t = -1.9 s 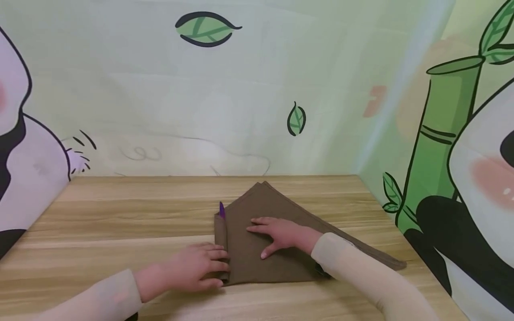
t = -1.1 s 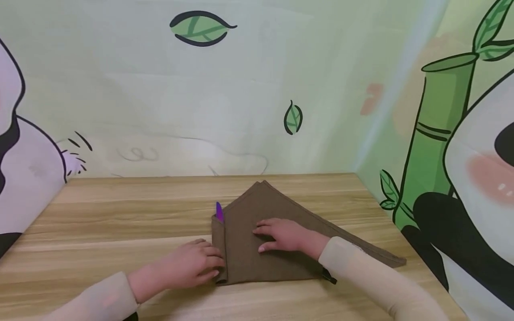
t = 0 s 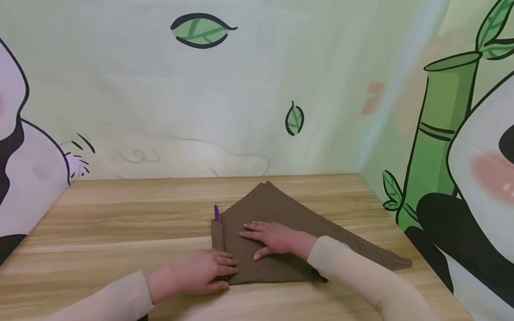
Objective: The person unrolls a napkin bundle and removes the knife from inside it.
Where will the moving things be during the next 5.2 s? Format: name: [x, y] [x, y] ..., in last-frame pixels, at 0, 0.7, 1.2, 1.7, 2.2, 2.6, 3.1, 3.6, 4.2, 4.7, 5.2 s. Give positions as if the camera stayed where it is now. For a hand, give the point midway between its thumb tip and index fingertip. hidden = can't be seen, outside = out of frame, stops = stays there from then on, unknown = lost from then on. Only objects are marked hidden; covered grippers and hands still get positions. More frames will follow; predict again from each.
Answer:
left hand: [234, 268] [218, 265] [220, 257] [229, 260] [231, 268] [225, 269] [219, 266] [215, 258] [228, 260] [229, 266] [225, 266]
right hand: [246, 239] [251, 238] [253, 234] [239, 235] [235, 240] [236, 240] [246, 238] [247, 235] [234, 234] [235, 239] [240, 239]

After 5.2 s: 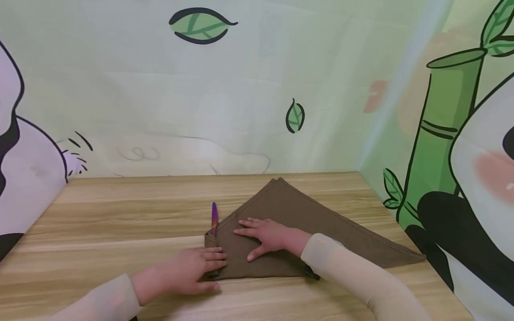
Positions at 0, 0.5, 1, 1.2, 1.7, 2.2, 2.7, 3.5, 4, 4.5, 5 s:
iridescent purple table knife: [214, 223] [207, 226] [203, 230] [203, 230] [203, 230] [201, 232] [197, 237] [186, 245] [185, 245] [185, 246] [177, 249]
left hand: [226, 265] [214, 264] [206, 265] [205, 265] [214, 262] [213, 269] [207, 276] [190, 275] [194, 280] [193, 283] [181, 284]

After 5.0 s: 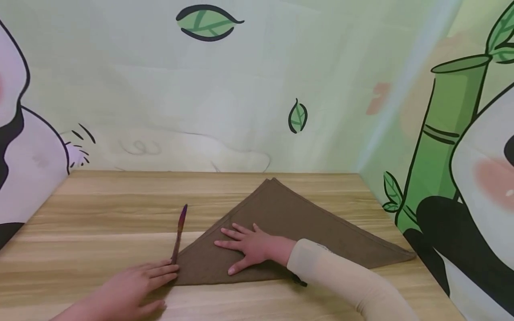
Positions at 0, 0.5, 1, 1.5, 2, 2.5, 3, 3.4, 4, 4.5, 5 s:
iridescent purple table knife: [177, 244] [175, 244] [173, 243] [172, 244] [163, 247] stops
left hand: [180, 278] [173, 278] [180, 278] [173, 280] [161, 281] [161, 275] [148, 281] [147, 263] [147, 280] [151, 257] [162, 245]

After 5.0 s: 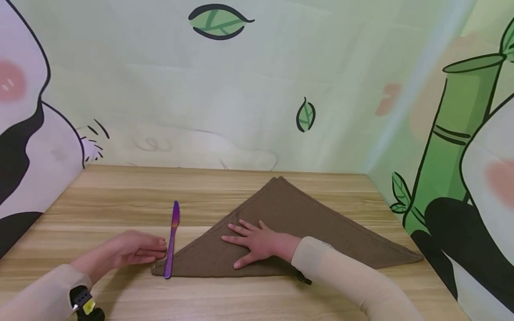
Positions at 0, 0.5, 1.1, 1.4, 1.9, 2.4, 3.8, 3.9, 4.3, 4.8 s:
iridescent purple table knife: [172, 240] [173, 240] [174, 239] [174, 239] [173, 237] [172, 234] [165, 191] [163, 184] [161, 163] [164, 156]
left hand: [171, 238] [178, 240] [178, 240] [177, 240] [176, 238] [175, 236] [169, 199] [167, 193] [166, 173] [169, 164]

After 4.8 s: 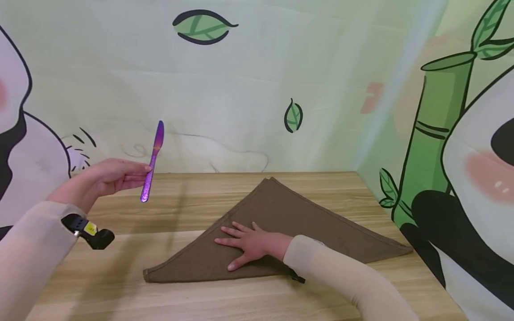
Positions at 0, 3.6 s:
iridescent purple table knife: [153, 161] [168, 201]
left hand: [158, 169] [171, 203]

